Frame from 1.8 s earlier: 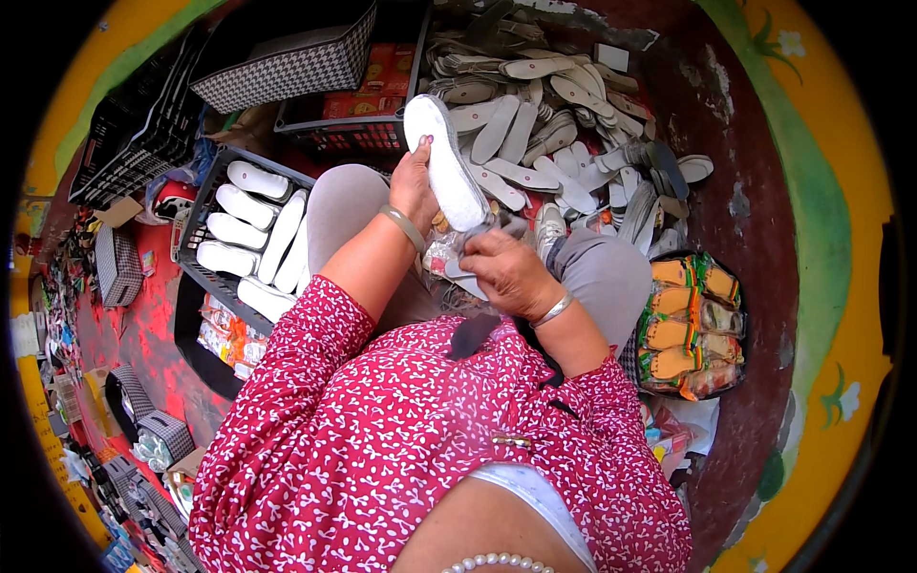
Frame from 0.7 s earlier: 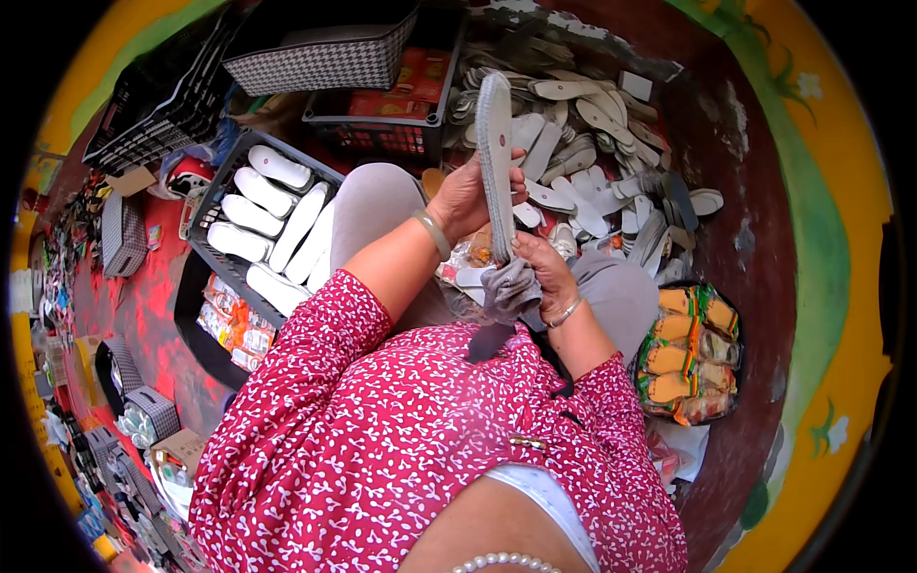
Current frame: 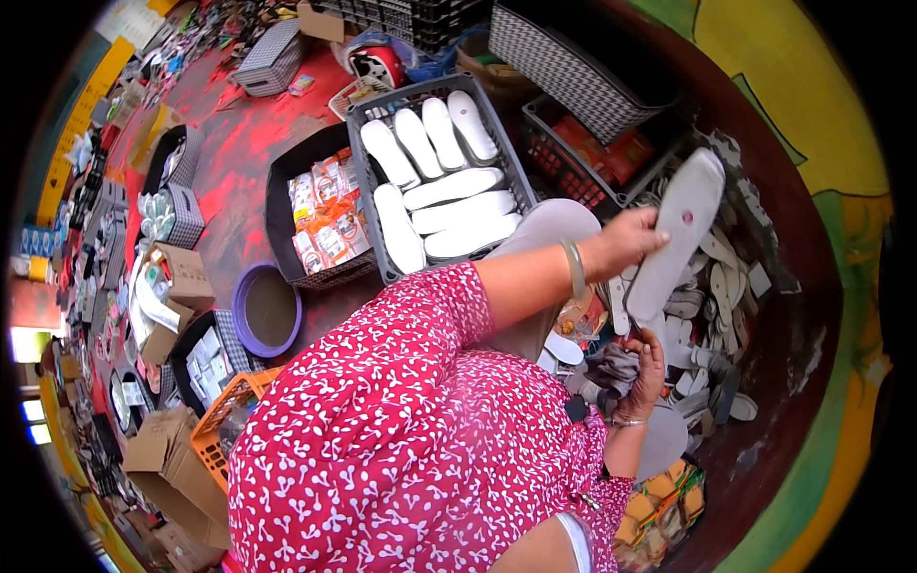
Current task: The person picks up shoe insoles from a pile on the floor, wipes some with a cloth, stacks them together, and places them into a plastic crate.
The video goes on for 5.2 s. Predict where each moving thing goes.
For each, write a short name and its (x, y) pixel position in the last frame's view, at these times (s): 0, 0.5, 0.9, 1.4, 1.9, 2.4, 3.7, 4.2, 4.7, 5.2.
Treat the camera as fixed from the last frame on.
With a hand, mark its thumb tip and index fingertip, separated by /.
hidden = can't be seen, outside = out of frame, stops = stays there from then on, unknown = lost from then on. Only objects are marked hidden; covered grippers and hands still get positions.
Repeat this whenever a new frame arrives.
stack of white insoles: (676, 236) (409, 133) (394, 139) (376, 138) (379, 144) (379, 146) (352, 152) (400, 155) stops
grey cloth: (609, 372) (608, 371) (606, 369) (602, 368) (602, 366) (601, 368) (589, 373) (618, 380) (641, 400) (686, 421)
left hand: (667, 235)/(673, 230) (405, 123)/(409, 119) (389, 128)/(384, 130) (391, 137)/(384, 136) (398, 151)/(379, 143) (397, 154)/(380, 147) (388, 143)/(377, 139) (438, 157)/(431, 153) (695, 231)/(695, 224) (618, 307)/(614, 300)
right hand: (646, 344)/(641, 332) (643, 344)/(635, 338) (639, 342)/(630, 338) (632, 345)/(623, 342) (624, 344)/(617, 341) (623, 346)/(615, 343) (621, 356)/(615, 351) (642, 359)/(634, 354) (651, 385)/(646, 378) (690, 410)/(693, 402)

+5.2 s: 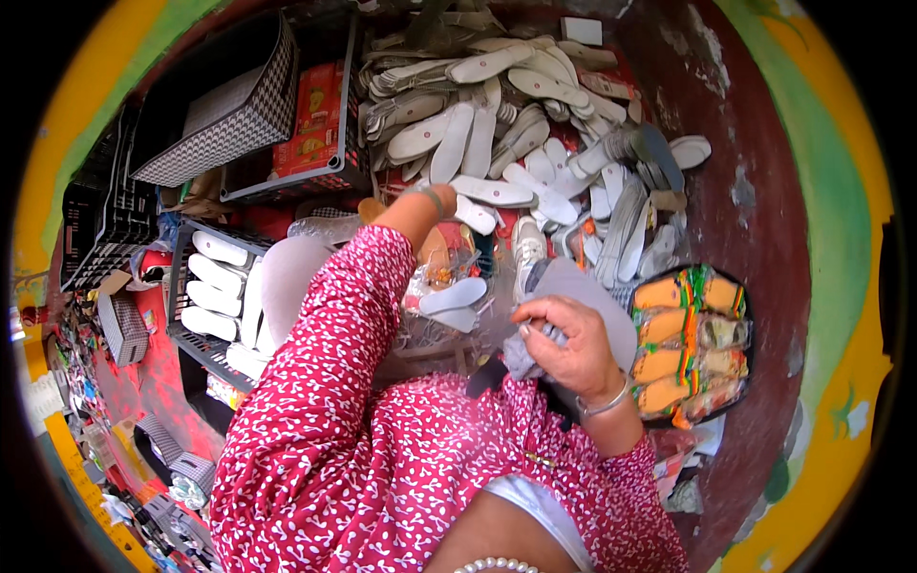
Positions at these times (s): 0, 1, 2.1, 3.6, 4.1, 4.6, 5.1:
grey cloth: (527, 351) (529, 312) (514, 306) hidden hidden hidden hidden
white insole with green underside: (451, 142) (465, 145) (442, 186) (322, 137) (352, 111) (372, 186) (385, 159)
white insole: (480, 145) (480, 145) (504, 142) (437, 147) (444, 114) (369, 146) (367, 196)
left hand: (454, 206)/(447, 203) (458, 160)/(459, 154) (495, 172)/(495, 158) (349, 136)/(354, 110) (351, 90)/(365, 89) (404, 138)/(423, 136) (403, 152)/(429, 151)
right hand: (523, 332)/(520, 318) (535, 299)/(533, 289) (517, 299)/(520, 291) (488, 168)/(475, 154) (495, 139)/(485, 126) (490, 168)/(471, 144) (483, 198)/(448, 172)

